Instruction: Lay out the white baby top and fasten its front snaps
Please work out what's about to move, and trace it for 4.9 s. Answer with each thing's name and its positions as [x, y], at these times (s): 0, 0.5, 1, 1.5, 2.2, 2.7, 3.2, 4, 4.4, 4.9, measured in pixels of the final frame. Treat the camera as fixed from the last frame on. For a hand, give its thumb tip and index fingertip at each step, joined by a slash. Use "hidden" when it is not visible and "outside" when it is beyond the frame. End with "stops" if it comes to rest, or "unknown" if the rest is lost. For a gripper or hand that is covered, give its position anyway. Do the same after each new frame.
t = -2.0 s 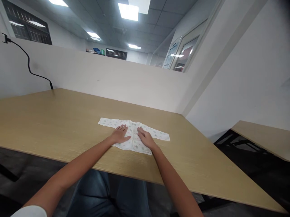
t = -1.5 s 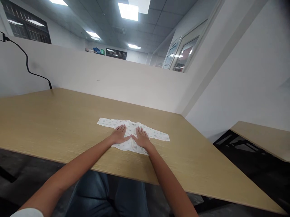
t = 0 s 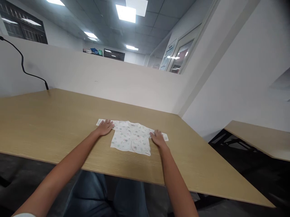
left hand: [113, 125]/[112, 122] [113, 125]/[110, 122] [112, 122]/[113, 124] [111, 120]/[112, 124] [111, 119]/[112, 124] [114, 122]/[111, 127] [115, 124]/[115, 127] [112, 123]/[116, 120] [115, 127]/[118, 126] [114, 130]/[114, 132]
right hand: [151, 133]/[154, 131] [151, 134]/[155, 133] [153, 130]/[153, 128] [156, 127]/[158, 134] [155, 127]/[153, 131] [153, 127]/[152, 127] [149, 128]/[151, 124] [146, 129]/[145, 131] [147, 129]/[146, 131] [147, 129]/[148, 125]

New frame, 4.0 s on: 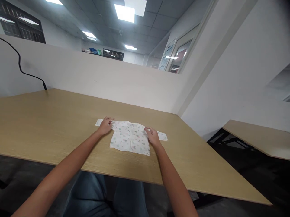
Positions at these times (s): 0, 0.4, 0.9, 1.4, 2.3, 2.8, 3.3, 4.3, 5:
left hand: [111, 123]/[115, 120] [114, 127]/[117, 126] [113, 130]/[113, 132] [117, 127]/[119, 123] [118, 128]/[112, 132] [116, 124]/[109, 127] [115, 119]/[112, 126] [90, 113]/[97, 121] [96, 114]/[99, 120]
right hand: [146, 129]/[144, 130] [146, 129]/[145, 131] [146, 128]/[147, 125] [150, 127]/[150, 124] [146, 127]/[146, 129] [145, 126]/[146, 134] unknown

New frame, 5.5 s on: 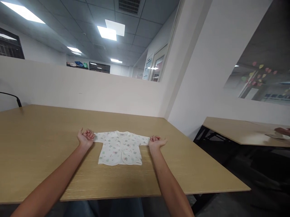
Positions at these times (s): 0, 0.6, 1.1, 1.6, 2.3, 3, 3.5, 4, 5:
white patterned baby top: [121, 147] [121, 149] [122, 148] [122, 153] stops
left hand: [84, 128]/[86, 133] [88, 126]/[90, 133] [112, 142]/[112, 138] [117, 141]/[118, 135] [120, 141]/[120, 142] [120, 141]/[121, 141] [120, 141]/[121, 144] [121, 141]/[121, 144] [120, 143]/[121, 143]
right hand: [167, 139]/[160, 140] [159, 137]/[156, 139] [129, 140]/[128, 138] [124, 141]/[123, 138] [124, 141]/[123, 142] [124, 140]/[122, 142] [124, 141]/[123, 142] stops

